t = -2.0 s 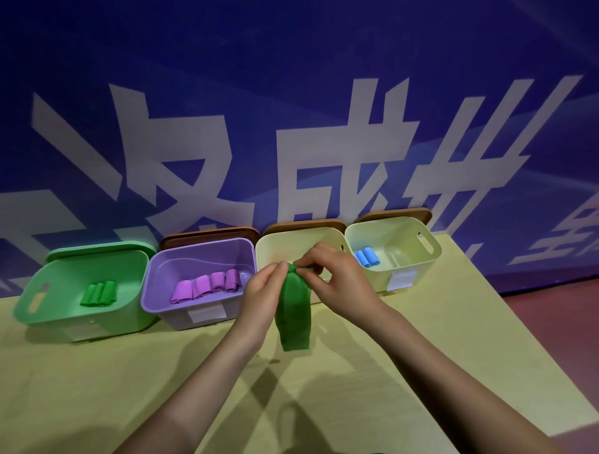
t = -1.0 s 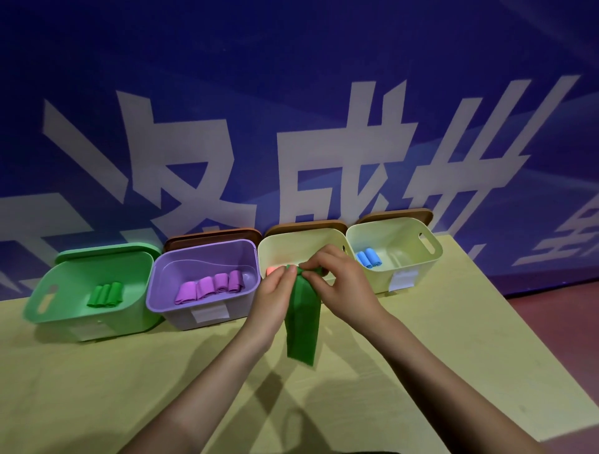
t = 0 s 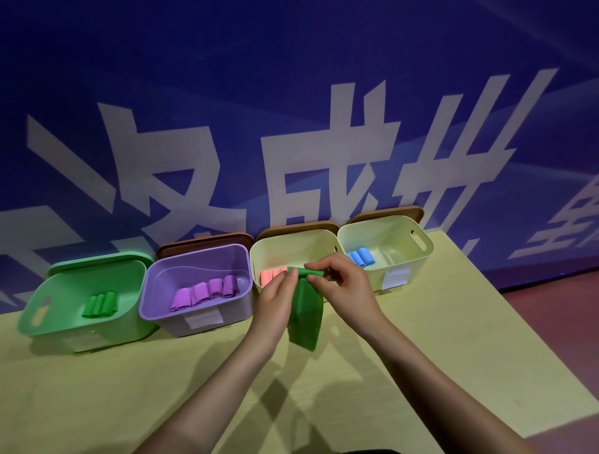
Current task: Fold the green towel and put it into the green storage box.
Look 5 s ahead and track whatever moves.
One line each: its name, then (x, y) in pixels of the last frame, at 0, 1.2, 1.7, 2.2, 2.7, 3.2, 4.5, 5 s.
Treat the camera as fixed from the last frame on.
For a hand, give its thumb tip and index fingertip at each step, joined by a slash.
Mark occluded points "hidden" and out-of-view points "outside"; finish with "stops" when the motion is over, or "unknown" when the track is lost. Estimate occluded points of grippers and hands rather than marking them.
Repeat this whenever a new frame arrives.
green towel strip: (306, 308) (300, 311) (295, 300) (296, 305) (298, 304) (305, 313) (303, 303) (304, 300)
left hand: (295, 267)/(303, 266) (294, 276)/(307, 279) (285, 269)/(296, 275) (291, 268)/(303, 274) (285, 274)/(300, 273) (309, 294)/(314, 285) (293, 276)/(307, 280) (297, 280)/(306, 275)
right hand: (308, 275)/(304, 267) (310, 271)/(308, 269) (303, 269)/(297, 266) (307, 280)/(302, 273) (303, 268)/(291, 272) (316, 272)/(306, 269) (311, 283)/(304, 271) (313, 276)/(302, 267)

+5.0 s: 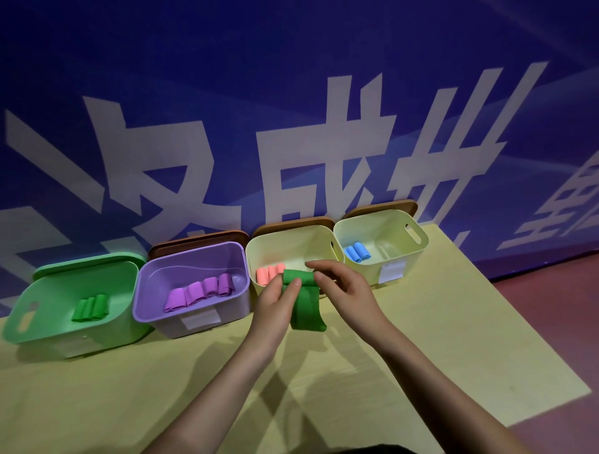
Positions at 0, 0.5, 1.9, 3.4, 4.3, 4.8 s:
green towel strip: (306, 298) (304, 302) (301, 291) (298, 284) (298, 283) (299, 279)
left hand: (298, 278)/(307, 273) (299, 280)/(311, 281) (294, 275)/(305, 285) (294, 281)/(300, 284) (286, 279)/(299, 279) (291, 285)/(299, 282)
right hand: (315, 273)/(303, 264) (315, 277)/(309, 277) (313, 277)/(302, 264) (306, 283)/(295, 269) (313, 280)/(296, 270) (306, 286)/(301, 272)

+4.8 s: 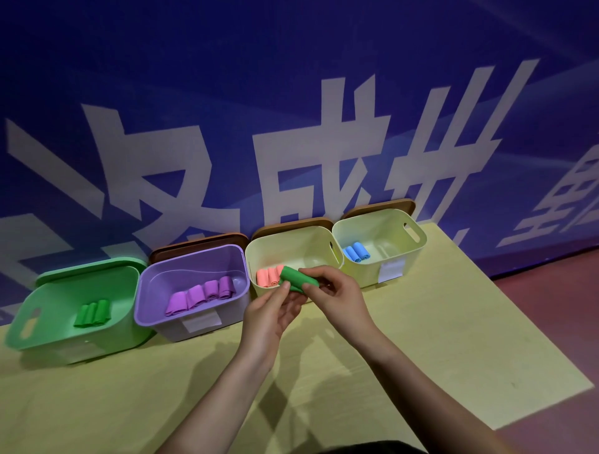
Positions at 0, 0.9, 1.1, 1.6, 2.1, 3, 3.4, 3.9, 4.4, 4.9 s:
green towel strip: (298, 278) (291, 288) (308, 277) (326, 267) (245, 293) (90, 295) (105, 310) (112, 307) (111, 309) (108, 311)
left hand: (289, 285)/(297, 282) (286, 287)/(293, 281) (304, 276)/(309, 273) (327, 273)/(330, 262) (239, 298)/(243, 286) outside (26, 315)/(41, 317) stops
right hand: (305, 285)/(299, 272) (300, 291)/(295, 289) (319, 282)/(315, 279) (335, 270)/(329, 267) (247, 293)/(247, 291) (93, 293)/(86, 297) (106, 310)/(105, 316) (113, 308)/(109, 313) (105, 308)/(115, 309) (107, 302)/(107, 313)

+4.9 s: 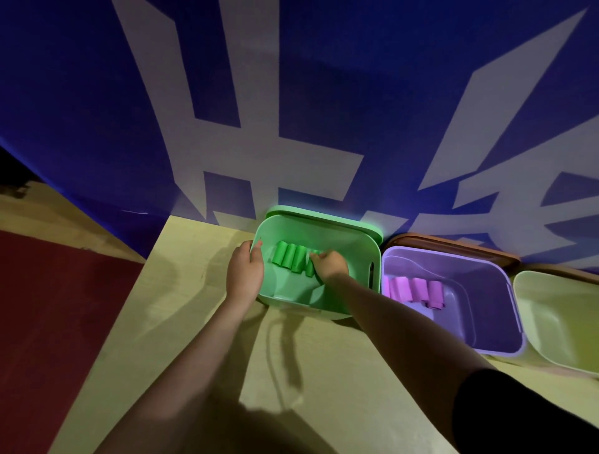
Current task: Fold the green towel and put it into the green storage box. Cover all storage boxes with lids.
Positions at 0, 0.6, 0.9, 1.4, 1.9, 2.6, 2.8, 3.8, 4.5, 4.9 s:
mint green lid: (326, 218) (326, 218) (326, 218) (326, 218) (326, 218) (324, 216) (320, 219) (330, 237) (316, 270) (320, 269)
left hand: (256, 244)/(262, 244) (256, 244)/(262, 244) (255, 245)/(262, 243) (255, 244)/(262, 242) (255, 244)/(261, 241) (250, 240)/(261, 243) (250, 241)/(261, 244) (234, 239)/(255, 247) (252, 267)/(251, 254) (264, 248)/(256, 228)
right hand: (312, 254)/(317, 271) (323, 269)/(321, 273) (308, 262)/(313, 269) (300, 255)/(312, 262) (321, 251)/(320, 267) (373, 228)/(377, 226) (364, 231)/(373, 229) (396, 255)/(391, 246) (372, 291)/(383, 281) (372, 275)/(378, 259)

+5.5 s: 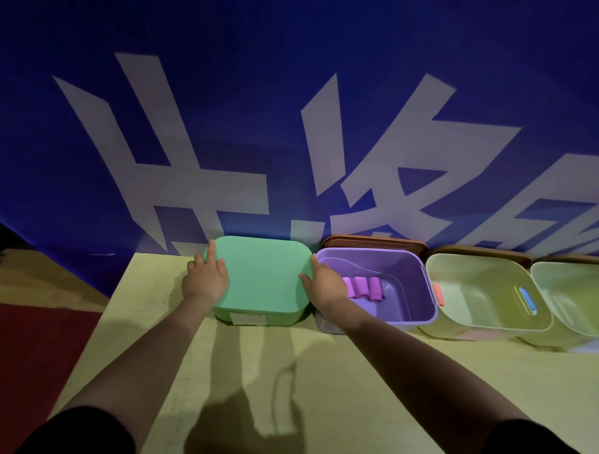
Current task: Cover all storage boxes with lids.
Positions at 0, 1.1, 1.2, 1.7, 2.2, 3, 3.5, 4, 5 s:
mint green lid: (260, 274) (245, 273) stops
reddish-brown rimmed lid: (374, 242) (377, 243) (378, 242) (375, 245) (373, 243) (374, 287) (379, 287) (371, 288) (369, 288)
left hand: (220, 257)/(209, 240) (337, 250)/(336, 246) (347, 243)/(341, 239) (342, 237)/(338, 239) (322, 225)/(324, 235) (323, 300)/(309, 289) (357, 275)/(342, 254) (366, 279)/(342, 259) (432, 290)/(425, 277)
right hand: (303, 271)/(313, 253) (435, 260)/(433, 255) (434, 251)/(432, 246) (418, 246)/(417, 252) (439, 241)/(435, 244) (431, 312)/(435, 292) (411, 275)/(412, 249) (398, 274)/(404, 249) (467, 294)/(460, 275)

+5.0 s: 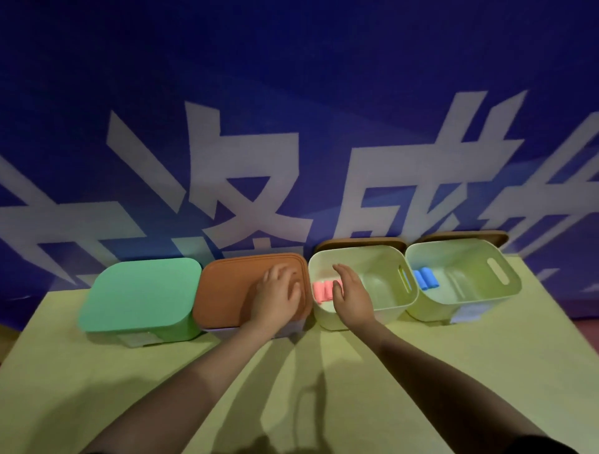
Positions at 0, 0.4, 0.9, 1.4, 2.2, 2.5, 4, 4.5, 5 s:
tan brown lid: (360, 242) (364, 241) (361, 247) (363, 240) (364, 274) (365, 277) (361, 285) (357, 284) (352, 284)
left hand: (297, 283)/(295, 272) (325, 249)/(319, 244) (334, 246)/(332, 247) (339, 233)/(336, 233) (338, 294)/(331, 282) (335, 296)/(329, 285) (341, 271)/(328, 254) (322, 264)/(314, 255) (315, 254)/(311, 260)
right hand: (335, 282)/(334, 266) (409, 258)/(411, 246) (391, 246)/(394, 247) (396, 236)/(399, 237) (406, 310)/(403, 296) (407, 313)/(402, 302) (400, 272)/(405, 257) (400, 266)/(404, 254) (396, 263)/(402, 249)

